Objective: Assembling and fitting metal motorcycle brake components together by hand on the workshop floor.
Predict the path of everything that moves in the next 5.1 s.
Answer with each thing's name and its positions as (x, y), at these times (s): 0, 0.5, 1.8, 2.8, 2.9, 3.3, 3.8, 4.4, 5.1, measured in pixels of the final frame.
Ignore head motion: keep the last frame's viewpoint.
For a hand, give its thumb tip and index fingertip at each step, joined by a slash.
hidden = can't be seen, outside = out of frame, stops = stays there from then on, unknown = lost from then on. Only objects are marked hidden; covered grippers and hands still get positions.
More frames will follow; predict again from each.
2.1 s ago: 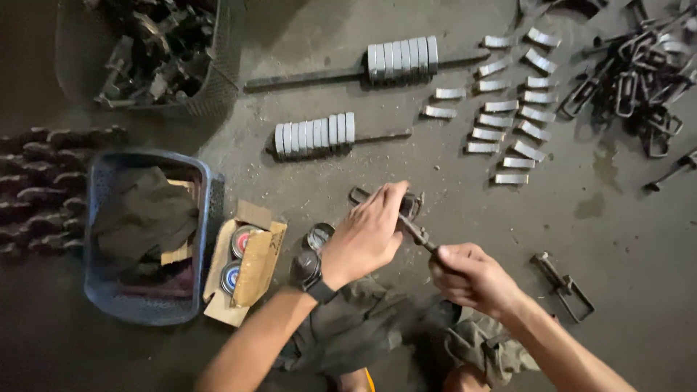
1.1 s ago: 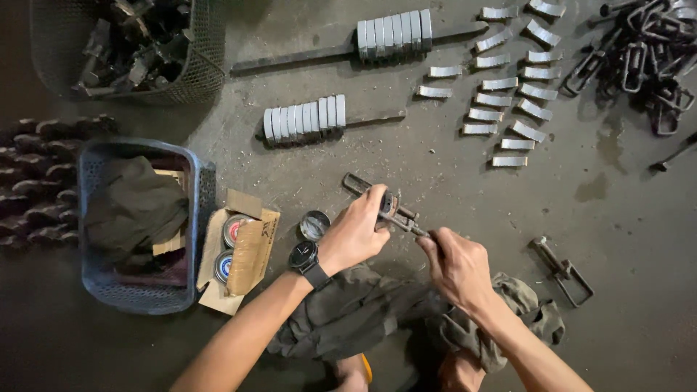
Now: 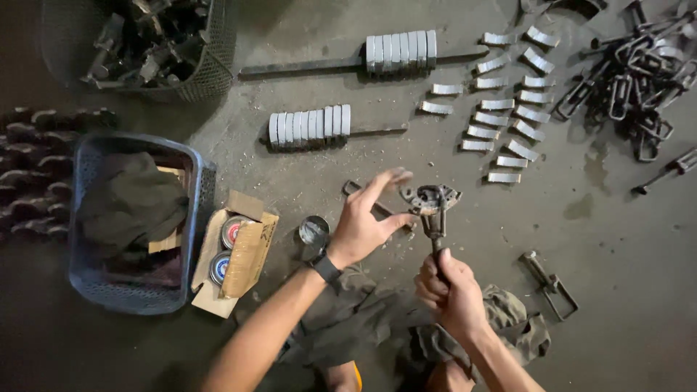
curved brake shoe with bolt clamp: (433, 213) (359, 181) (376, 247) (406, 203) (406, 197) (396, 210) (381, 240) (395, 264) (396, 238)
bolt clamp with wide rectangular loop: (549, 285) (549, 285) (537, 253) (457, 272) (444, 266) (435, 270) (507, 272) (482, 269) (456, 283)
left hand: (416, 223)/(407, 174) (347, 169)/(371, 165) (372, 215)/(405, 226) (405, 206)/(400, 201) (415, 204)/(389, 188) (387, 222)/(382, 184) (368, 210)/(388, 203) (388, 237)/(404, 236) (403, 221)/(392, 196)
right hand: (445, 251)/(435, 275) (436, 209)/(415, 217) (520, 274)/(520, 250) (440, 282)/(431, 275) (422, 277)/(413, 274) (411, 280)/(401, 281) (495, 256)/(488, 230) (494, 270)/(489, 247) (473, 274)/(485, 246)

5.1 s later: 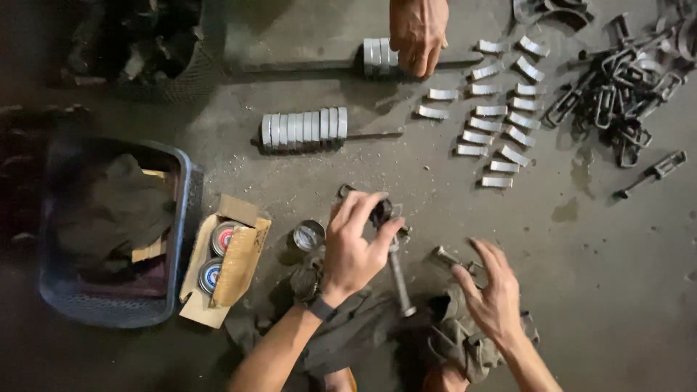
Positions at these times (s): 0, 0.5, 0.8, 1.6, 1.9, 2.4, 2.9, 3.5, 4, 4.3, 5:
curved brake shoe with bolt clamp: (390, 237) (402, 229) (396, 239) (407, 210) (409, 198) (394, 191) (394, 188) (389, 196) (404, 211) (396, 210) (404, 217)
left hand: (398, 220)/(385, 198) (390, 242)/(397, 193) (386, 250)/(390, 214) (407, 231)/(404, 195) (423, 223)/(412, 195) (417, 216)/(408, 201) (413, 222)/(409, 189) (368, 201)/(388, 189) (367, 214)/(377, 199) (358, 221)/(365, 200) (375, 231)/(373, 206)
right hand: (455, 272)/(464, 246) (436, 265)/(414, 271) (426, 271)/(429, 284) (401, 219)/(401, 200) (399, 211)/(398, 192) (383, 209)/(381, 180) (389, 201)/(388, 184) (386, 203)/(392, 167) (385, 233)/(397, 213) (389, 231)/(402, 217) (396, 232)/(409, 218)

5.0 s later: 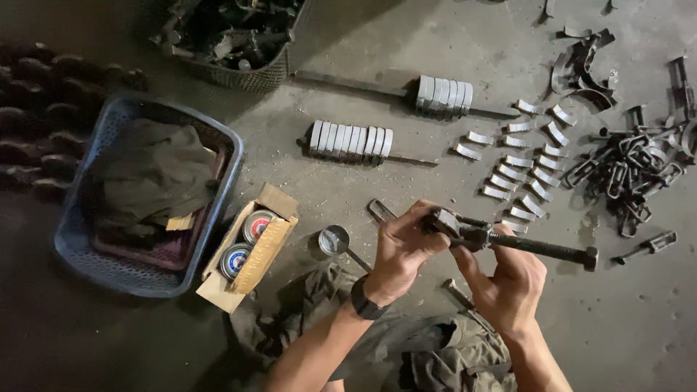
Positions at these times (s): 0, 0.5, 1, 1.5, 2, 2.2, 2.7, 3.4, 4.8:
left hand: (447, 240)/(449, 217) (448, 240)/(451, 215) (454, 248)/(457, 219) (449, 244)/(452, 219) (431, 222)/(444, 210) (429, 220)/(443, 213) (429, 224)/(444, 214) stops
right hand: (457, 246)/(473, 236) (466, 250)/(486, 241) (469, 249)/(492, 240) (463, 250)/(482, 241) (465, 246)/(480, 232) (470, 241)/(475, 227) (464, 252)/(473, 236) (460, 252)/(478, 239) (491, 241)/(518, 212)

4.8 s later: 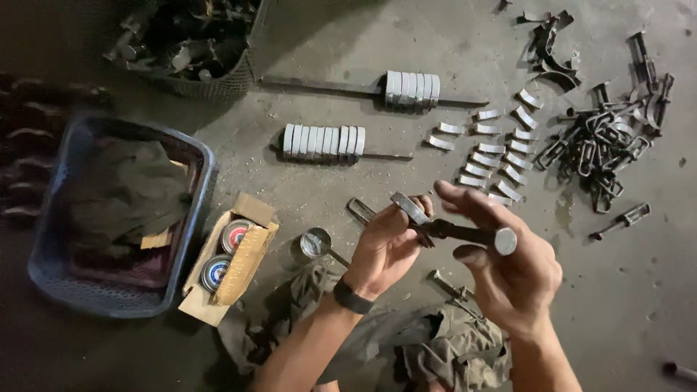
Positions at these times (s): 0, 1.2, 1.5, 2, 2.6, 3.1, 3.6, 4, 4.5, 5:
curved brake shoe with bolt clamp: (433, 225) (428, 234) (434, 232) (421, 229) (428, 231) (421, 205) (381, 221) (396, 255) (408, 263) (412, 270)
bolt clamp with wide rectangular loop: (454, 292) (454, 292) (454, 292) (454, 292) (454, 292) (454, 292) (454, 297) (506, 280) (570, 304) (493, 281)
left hand: (403, 220)/(420, 208) (428, 238)/(422, 218) (438, 240)/(435, 223) (399, 237)/(413, 198) (419, 240)/(438, 200) (415, 203)/(417, 189) (363, 195)/(392, 197) (390, 223)/(411, 224) (408, 234)/(427, 240) (410, 235)/(431, 238)
right hand: (451, 234)/(475, 204) (472, 259)/(472, 262) (465, 260)/(471, 266) (444, 261)/(444, 276) (450, 266)/(447, 271) (441, 255)/(416, 261) (466, 304)/(471, 291) (494, 292)/(496, 269) (545, 297)/(561, 263) (504, 298)/(518, 264)

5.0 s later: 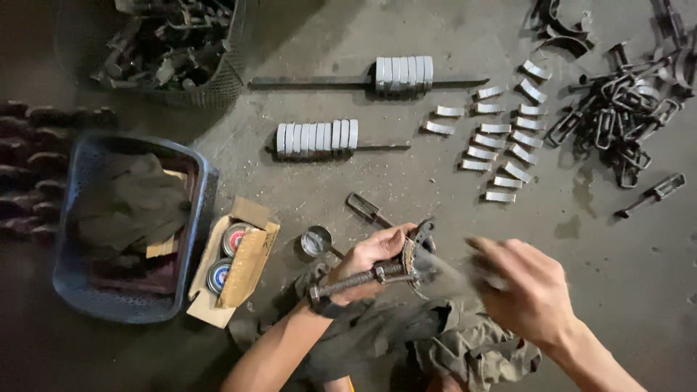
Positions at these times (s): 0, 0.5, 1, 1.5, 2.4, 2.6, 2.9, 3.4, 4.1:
curved brake shoe with bolt clamp: (399, 265) (408, 229) (426, 224) (402, 227) (326, 217) (325, 221) (340, 223) (397, 275) (408, 305)
bolt clamp with wide rectangular loop: (479, 274) (428, 279) (468, 286) (464, 262) (454, 262) stops
bolt clamp with narrow dark loop: (370, 212) (370, 212) (370, 212) (370, 212) (352, 194) (352, 194) (366, 198) (422, 359) hidden
left hand: (393, 229)/(418, 230) (416, 228)/(394, 175) (372, 210)/(350, 196) (396, 224)/(398, 201) (340, 228)/(334, 206) (341, 232)/(336, 210) (351, 240)/(343, 213) (392, 292)/(396, 265) (398, 335)/(414, 305)
right hand: (493, 292)/(503, 255) (412, 285)/(399, 275) (437, 286)/(433, 275) (444, 267)/(445, 253) (368, 214)/(375, 191) (367, 211)/(369, 193) (371, 201)/(376, 188) (443, 356)/(397, 319) outside/(422, 381)

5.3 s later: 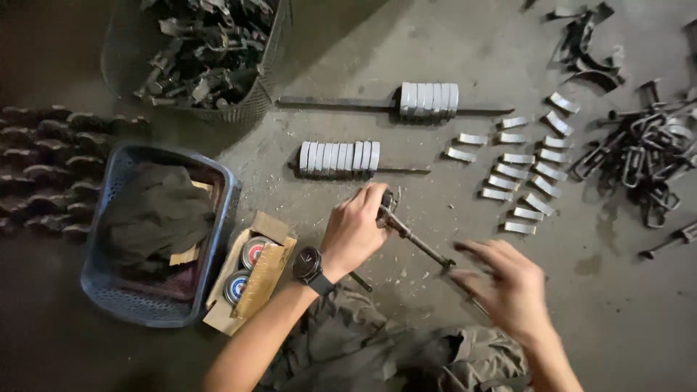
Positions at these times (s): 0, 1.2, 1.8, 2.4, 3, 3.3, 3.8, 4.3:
curved brake shoe with bolt clamp: (396, 220) (343, 199) hidden hidden hidden hidden hidden (165, 106)
second brake shoe with bolt clamp: hidden hidden hidden outside (689, 203) outside outside (455, 259)
left hand: (386, 220)/(384, 189) (352, 223)/(356, 216) (166, 63)/(162, 61) (454, 248)/(450, 227) (410, 272)/(409, 246) (413, 272)/(415, 246) (431, 267)/(429, 253) (434, 263)/(462, 271)
right hand: (453, 274)/(460, 246) (397, 250)/(394, 242) (388, 269)/(394, 242) (498, 270)/(499, 259) (650, 214)/(687, 214) outside outside (472, 207)/(465, 187)

